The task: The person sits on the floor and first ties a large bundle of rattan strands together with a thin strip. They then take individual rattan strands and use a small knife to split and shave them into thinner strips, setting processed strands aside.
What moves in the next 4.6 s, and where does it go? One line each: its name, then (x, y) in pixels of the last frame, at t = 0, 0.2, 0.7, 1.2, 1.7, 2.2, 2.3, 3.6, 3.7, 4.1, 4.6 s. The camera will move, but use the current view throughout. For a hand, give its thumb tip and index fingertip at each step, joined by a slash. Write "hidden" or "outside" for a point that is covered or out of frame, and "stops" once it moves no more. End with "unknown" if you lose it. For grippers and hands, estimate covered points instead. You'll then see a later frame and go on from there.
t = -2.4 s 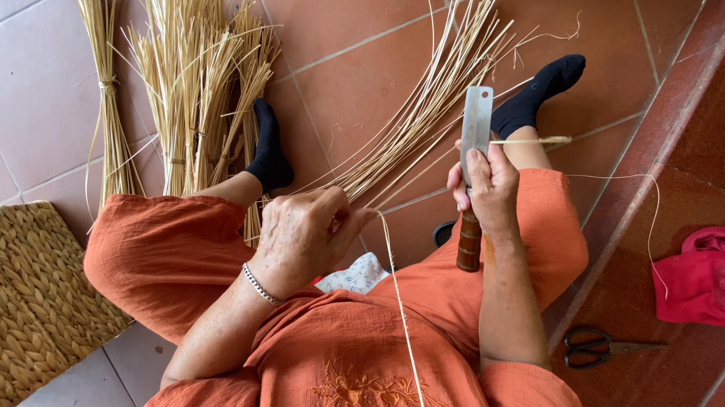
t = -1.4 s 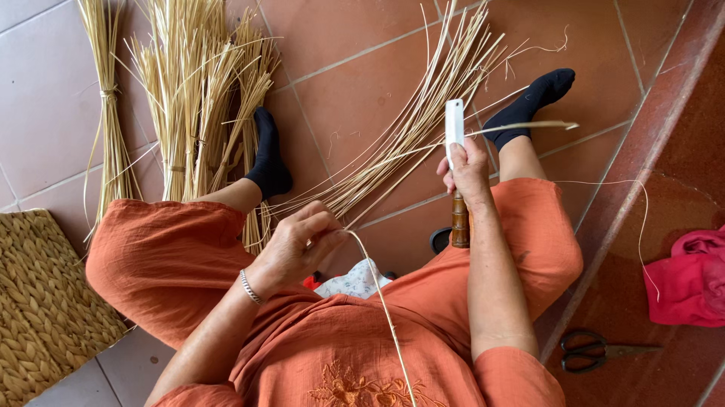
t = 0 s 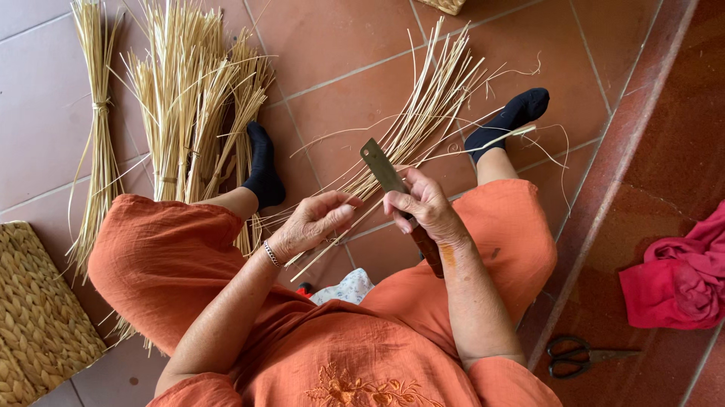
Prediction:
knife with wooden handle: (404, 209) (400, 219) (443, 216) (421, 223) (419, 222) (420, 234) (421, 234) (497, 221) (480, 229) (422, 230) (494, 195)
thin rattan strip: (368, 194) (351, 196) (322, 192) (422, 171) (390, 191) (380, 197) (377, 198) (372, 193) (375, 189) (385, 186) (370, 182)
left hand: (346, 212)/(355, 207) (346, 204)/(350, 199) (312, 201)/(312, 193) (381, 215)/(382, 184) (384, 197)/(386, 193) (372, 204)/(369, 202) (367, 205)/(364, 203) (365, 202)/(362, 197) (372, 197)/(370, 194) (378, 193)/(380, 193) (365, 189)/(367, 188)
right hand: (391, 194)/(383, 173) (387, 201)/(381, 176) (445, 184)/(428, 159) (418, 197)/(408, 164) (402, 204)/(400, 173) (413, 212)/(392, 184) (422, 208)/(399, 181) (516, 186)/(501, 142) (491, 200)/(471, 147) (416, 211)/(409, 168) (504, 176)/(527, 142)

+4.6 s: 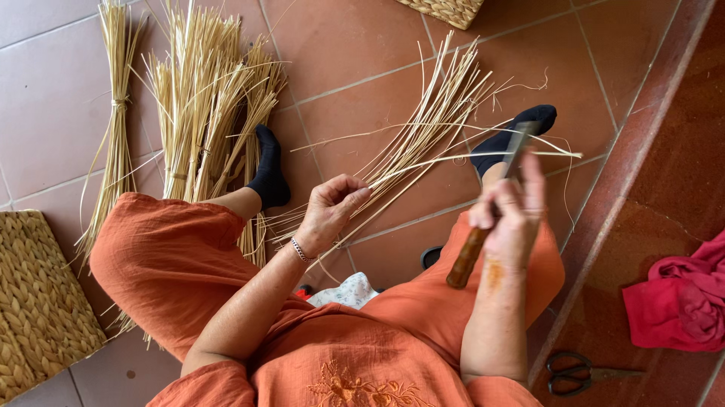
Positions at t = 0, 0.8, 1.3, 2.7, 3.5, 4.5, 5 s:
knife with wooden handle: (492, 203) (398, 244) (448, 228) (423, 220) (445, 222) (489, 211) (506, 204)
thin rattan strip: (369, 185) (374, 204) (350, 212) (398, 180) (368, 214) (330, 217) (349, 176)
left hand: (364, 192)/(367, 192) (366, 211)/(372, 205) (341, 219)/(343, 219) (394, 187)/(393, 188) (360, 219)/(362, 217) (316, 225)/(319, 221) (216, 97)/(211, 102)
right hand: (502, 185)/(526, 152) (386, 222)/(378, 202) (445, 204)/(432, 181) (415, 198)/(409, 181) (444, 196)/(440, 188) (504, 181)/(504, 174) (523, 176)/(520, 150)

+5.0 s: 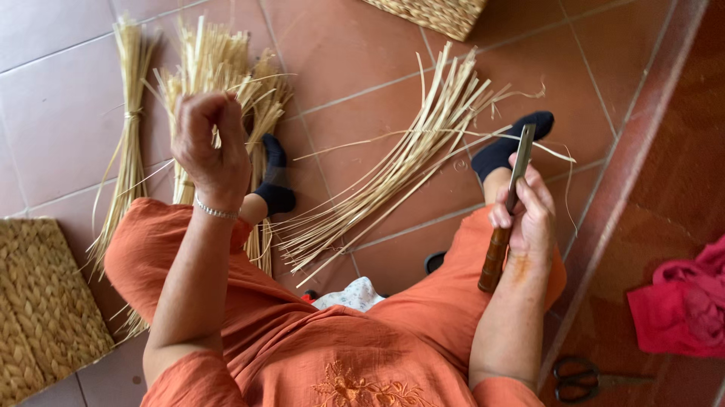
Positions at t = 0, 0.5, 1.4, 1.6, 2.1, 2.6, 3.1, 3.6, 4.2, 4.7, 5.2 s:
knife with wooden handle: (507, 208) (426, 212) (463, 216) (473, 221) (469, 216) (433, 228) (449, 223) (477, 217) (489, 214) (475, 224) (466, 225)
thin rattan strip: (354, 180) (377, 135) (388, 171) (380, 170) (466, 167) (419, 188) (365, 202) (318, 208) (290, 210) (344, 185) (397, 195)
left hand: (231, 105)/(226, 109) (320, 152)/(317, 152) (322, 175)/(324, 173) (306, 171)/(309, 168) (389, 193)/(387, 182) (407, 194)/(406, 190) (391, 204)/(388, 200) (362, 211)/(362, 206) (339, 213)/(338, 209) (354, 181)/(353, 179) (395, 200)/(399, 198)
right hand: (524, 181)/(520, 156) (429, 185)/(415, 155) (473, 182)/(465, 155) (489, 181)/(481, 154) (482, 184)/(475, 155) (432, 199)/(425, 186) (450, 196)/(446, 189) (484, 189)/(481, 184) (501, 185)/(500, 182) (487, 198)/(477, 168) (469, 201)/(465, 176)

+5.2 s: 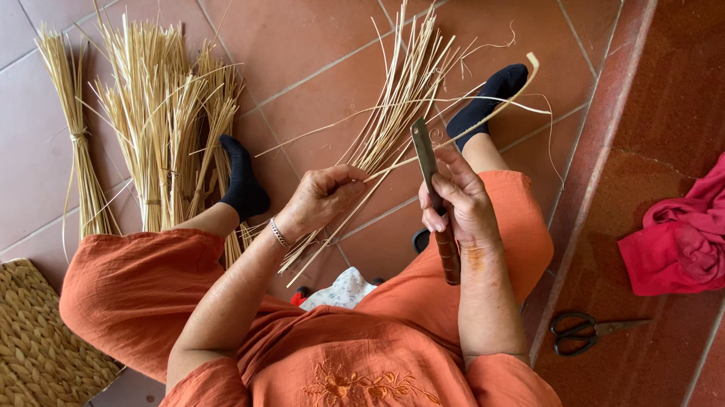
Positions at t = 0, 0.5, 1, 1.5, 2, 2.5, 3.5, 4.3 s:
knife with wooden handle: (437, 202) (417, 209) (495, 186) (572, 202) (558, 189) (540, 187) (423, 202) (395, 216)
thin rattan strip: (365, 180) (367, 188) (336, 194) (329, 78) (297, 71) (310, 90) stops
thin rattan strip: (401, 103) (401, 103) (401, 103) (401, 103) (401, 103) (407, 107) (360, 182) (368, 185)
left hand: (362, 186)/(367, 183) (363, 196)/(369, 194) (331, 199)/(338, 197) (350, 79)/(354, 76) (316, 62)/(318, 45) (347, 115)/(347, 110) (348, 190)/(353, 184) (335, 157)/(340, 164)
right hand: (437, 177)/(429, 151) (411, 184)/(401, 170) (514, 159)/(507, 142) (601, 178)/(599, 162) (587, 165)/(578, 148) (566, 166)/(557, 142) (422, 169)/(399, 141) (386, 189)/(365, 176)

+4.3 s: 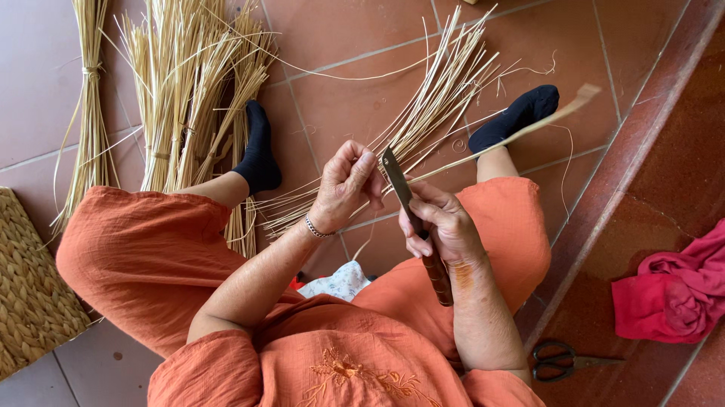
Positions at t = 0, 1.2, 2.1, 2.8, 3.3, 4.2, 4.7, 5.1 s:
knife with wooden handle: (419, 227) (428, 214) (470, 191) (526, 196) (568, 199) (499, 185) (449, 220) (431, 228)
thin rattan strip: (391, 189) (395, 173) (431, 198) (464, 193) (527, 182) (460, 159) (405, 169) (396, 179)
left hand: (369, 157)/(372, 164) (375, 150)/(377, 158) (406, 225)/(411, 227) (351, 239)/(352, 242) (347, 239)/(348, 238) (350, 195)/(354, 162) (399, 176)/(395, 176) (388, 189)/(388, 187)
right hand: (416, 200)/(396, 182) (413, 204)/(420, 207) (463, 170)/(465, 173) (535, 167)/(533, 166) (582, 169)/(580, 169) (485, 160)/(492, 161) (452, 185)/(441, 161) (429, 200)/(414, 170)

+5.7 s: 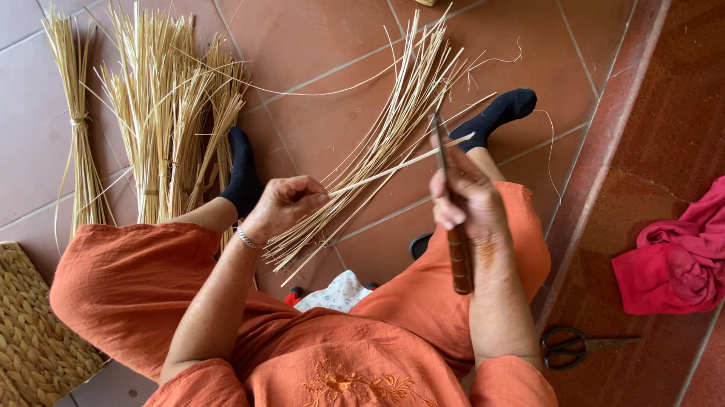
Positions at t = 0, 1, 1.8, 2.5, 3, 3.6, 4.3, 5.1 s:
knife with wooden handle: (452, 205) (416, 217) (450, 205) (547, 199) (518, 197) (521, 189) (468, 181) (530, 274)
thin rattan strip: (314, 94) (314, 94) (314, 94) (314, 94) (314, 94) (314, 94) (305, 74) (401, 176)
thin rattan strip: (331, 193) (372, 181) (356, 190) (281, 85) (317, 50) (329, 79) (306, 68) (403, 169)
left hand: (324, 202)/(326, 202) (369, 188)/(367, 186) (348, 197)/(347, 194) (275, 70)/(278, 73) (336, 34)/(336, 38) (354, 81)/(352, 62) (332, 69)/(347, 60) (380, 207)/(391, 205)
right hand: (454, 172)/(439, 141) (411, 189)/(398, 166) (454, 173)/(434, 147) (576, 165)/(573, 136) (541, 171)/(535, 140) (536, 183)/(529, 150) (454, 163)/(463, 136) (514, 249)/(517, 256)

